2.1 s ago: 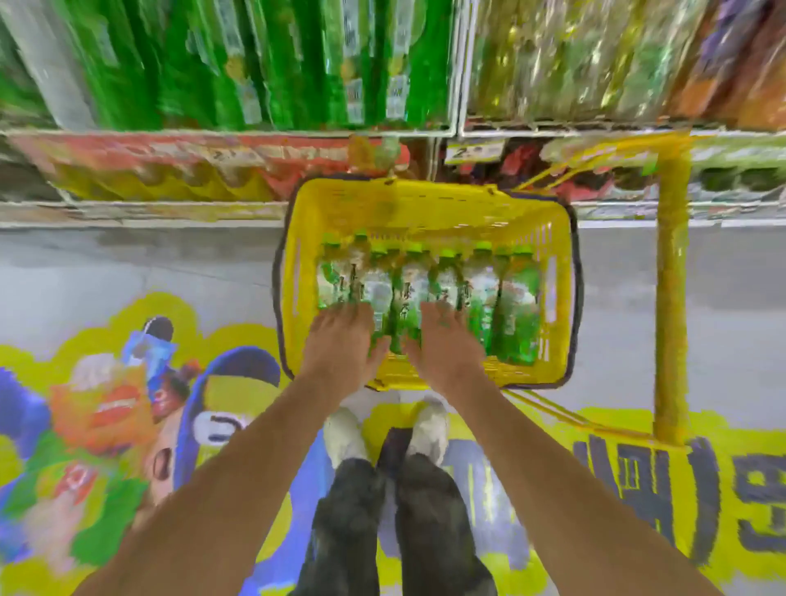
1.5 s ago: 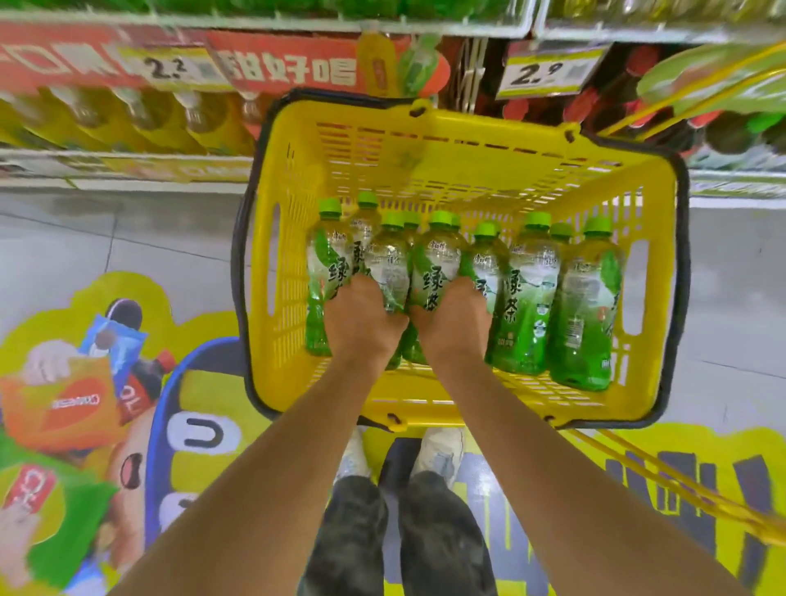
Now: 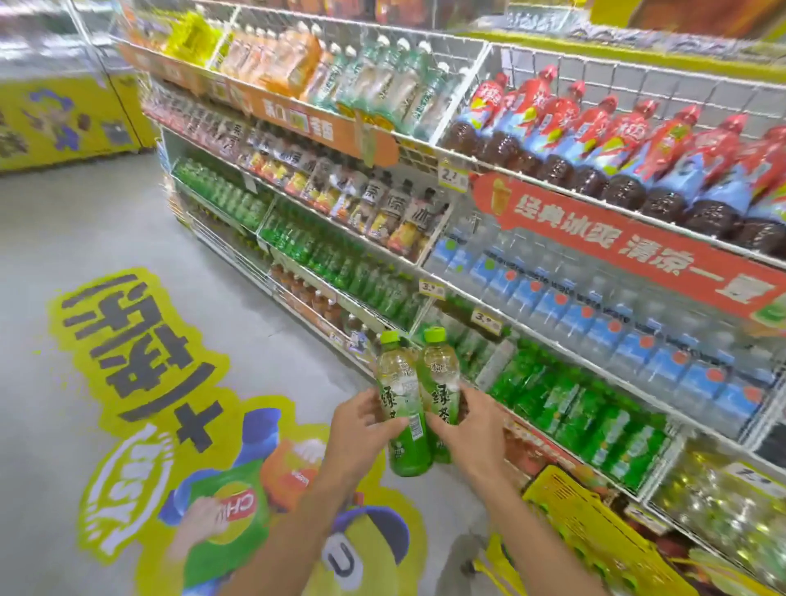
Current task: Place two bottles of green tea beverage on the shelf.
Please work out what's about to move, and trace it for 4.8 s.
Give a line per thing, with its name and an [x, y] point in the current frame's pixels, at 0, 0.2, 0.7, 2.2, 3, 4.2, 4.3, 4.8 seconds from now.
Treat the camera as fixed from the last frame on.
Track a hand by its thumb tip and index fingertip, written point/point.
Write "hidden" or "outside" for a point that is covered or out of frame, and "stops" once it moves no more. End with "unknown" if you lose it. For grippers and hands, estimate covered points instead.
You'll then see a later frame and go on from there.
green tea bottle: [402, 403] [307, 390] [161, 349] [361, 289] [387, 291] [383, 289] [382, 288] [352, 250]
green tea bottle: [440, 391] [349, 376] [208, 336] [374, 301] [418, 309] [416, 309] [416, 309] [378, 267]
left hand: [407, 425]/[399, 398] [313, 407]/[299, 386] [171, 358]/[152, 342] [361, 294]/[362, 287] [388, 294]/[383, 286] [385, 293]/[376, 283] [385, 293]/[376, 284] [343, 274]/[353, 260]
right hand: [423, 414]/[443, 391] [330, 399]/[352, 374] [194, 355]/[216, 342] [362, 302]/[372, 305] [407, 308]/[419, 315] [404, 307]/[418, 314] [404, 307]/[419, 314] [353, 278]/[374, 278]

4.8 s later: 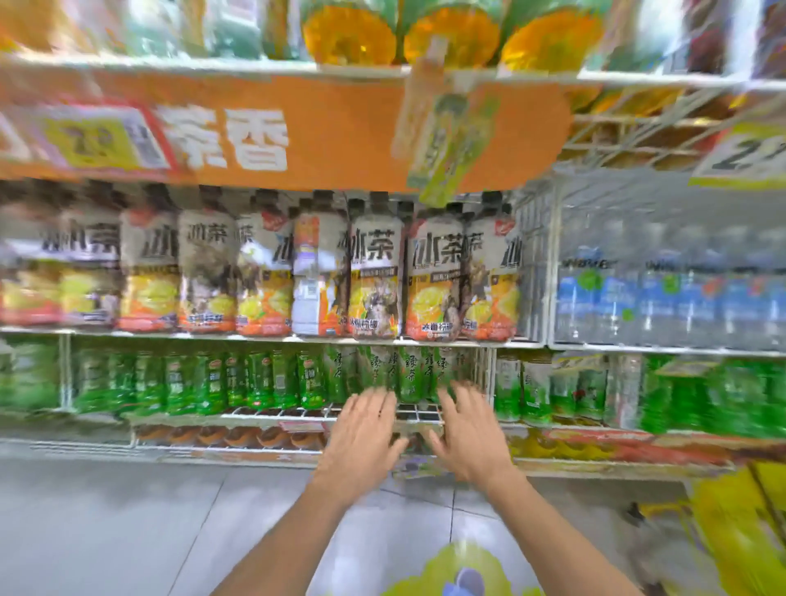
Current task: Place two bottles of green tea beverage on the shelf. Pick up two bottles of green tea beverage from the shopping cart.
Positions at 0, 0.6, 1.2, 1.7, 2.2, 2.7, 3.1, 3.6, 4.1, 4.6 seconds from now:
left hand: [409, 435]/[393, 389] outside unknown
right hand: [425, 426]/[444, 393] outside unknown

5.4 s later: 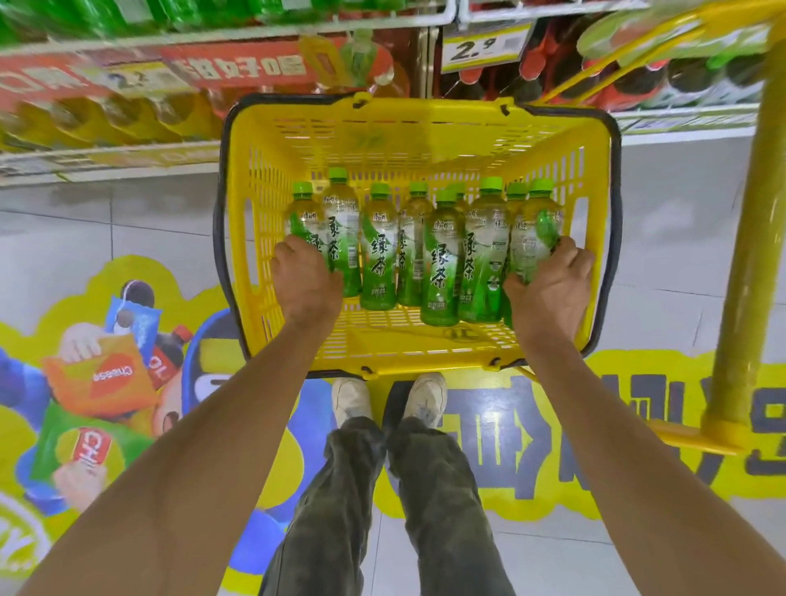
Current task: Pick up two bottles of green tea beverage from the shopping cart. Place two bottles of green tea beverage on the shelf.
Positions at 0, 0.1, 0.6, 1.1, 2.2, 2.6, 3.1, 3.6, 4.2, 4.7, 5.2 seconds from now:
green tea bottle: [306, 240] [305, 237] [333, 237] [197, 299] hidden hidden hidden hidden outside outside outside
green tea bottle: [534, 249] [534, 248] [532, 255] [400, 248] hidden hidden hidden hidden outside outside outside
left hand: [338, 273]/[296, 250] [339, 276]/[294, 251] [327, 289]/[309, 261] [239, 397]/[137, 328] unknown
right hand: [512, 279]/[560, 249] [512, 276]/[561, 246] [513, 285]/[564, 248] [357, 402]/[524, 231] unknown

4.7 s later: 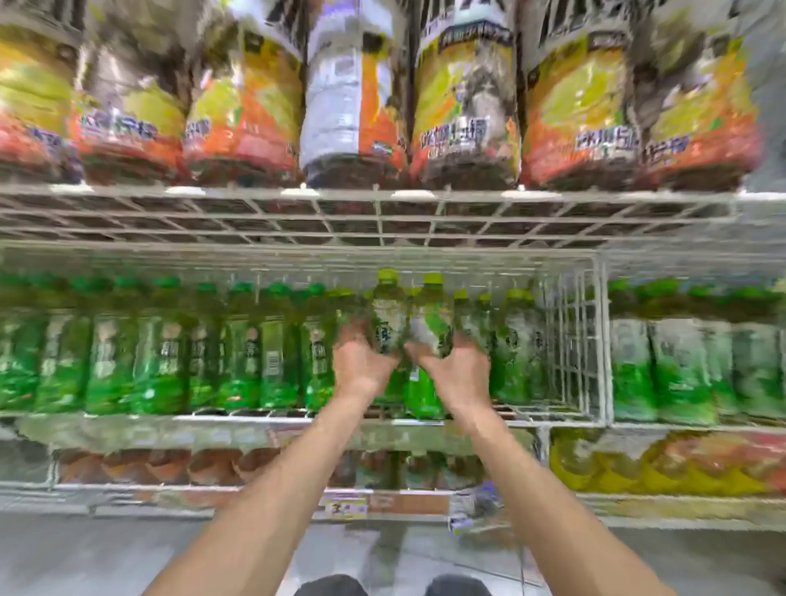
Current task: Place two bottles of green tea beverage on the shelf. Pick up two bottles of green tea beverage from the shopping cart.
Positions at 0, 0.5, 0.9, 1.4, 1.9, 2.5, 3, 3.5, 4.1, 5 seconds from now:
green tea bottle: [429, 344] [443, 342] [450, 345] [450, 343] [455, 346] [455, 346] hidden hidden hidden hidden
left hand: [403, 355]/[379, 337] [397, 358]/[370, 341] [399, 354]/[367, 340] [404, 353]/[366, 330] [421, 360]/[382, 271] unknown
right hand: [409, 345]/[430, 344] [414, 338]/[461, 329] [423, 344]/[470, 338] [422, 335]/[472, 330] [449, 313]/[481, 276] unknown

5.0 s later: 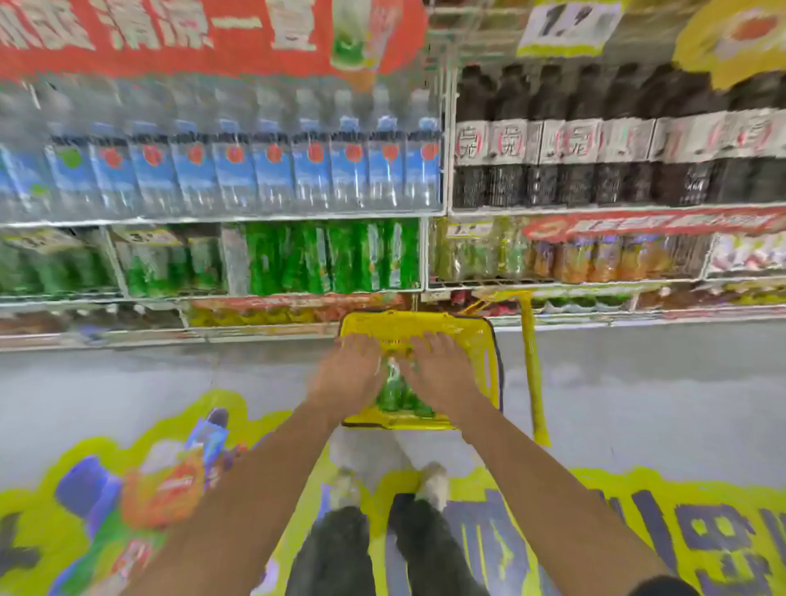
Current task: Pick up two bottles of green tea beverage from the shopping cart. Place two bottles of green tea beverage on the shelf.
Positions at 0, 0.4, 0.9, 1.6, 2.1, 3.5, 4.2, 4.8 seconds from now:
green tea bottle: hidden [378, 363] [378, 363] [371, 366] [375, 363] outside outside outside
green tea bottle: hidden [446, 370] [446, 370] [445, 373] [440, 371] [20, 595] outside outside
left hand: [384, 370]/[369, 353] [399, 413]/[387, 391] [399, 413]/[387, 397] [378, 381]/[361, 379] [381, 382]/[364, 382] outside outside outside
right hand: [400, 362]/[415, 342] [416, 412]/[428, 393] [434, 395]/[445, 384] [435, 385]/[457, 379] [431, 384]/[452, 381] outside outside outside

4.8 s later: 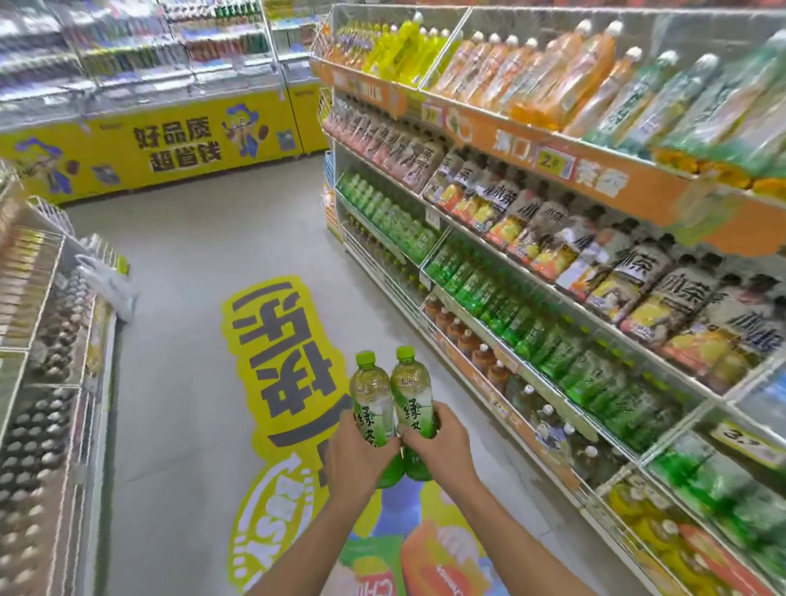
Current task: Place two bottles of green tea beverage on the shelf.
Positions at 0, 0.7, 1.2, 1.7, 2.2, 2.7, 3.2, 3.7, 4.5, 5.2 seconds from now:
green tea bottle: [375, 415] [503, 321] [519, 321] [528, 355] [543, 341] [552, 341] stops
green tea bottle: [414, 409] [531, 339] [542, 339] [545, 370] [563, 357] [570, 357] [572, 358] [571, 357] stops
left hand: [404, 432]/[370, 422] [510, 341]/[496, 320] [522, 343]/[508, 325] [530, 371]/[519, 352] [546, 357]/[533, 342] [554, 356]/[541, 349] [555, 356]/[542, 341] [555, 357]/[544, 341] [551, 355]/[548, 343] [516, 342]/[526, 324]
right hand: [402, 431]/[416, 416] [512, 349]/[524, 349] [523, 344]/[535, 348] [531, 370]/[544, 378] [546, 353]/[572, 364] [555, 355]/[569, 362] [562, 357]/[583, 361] [562, 357]/[571, 365] [562, 357]/[564, 367] [524, 339]/[550, 342]

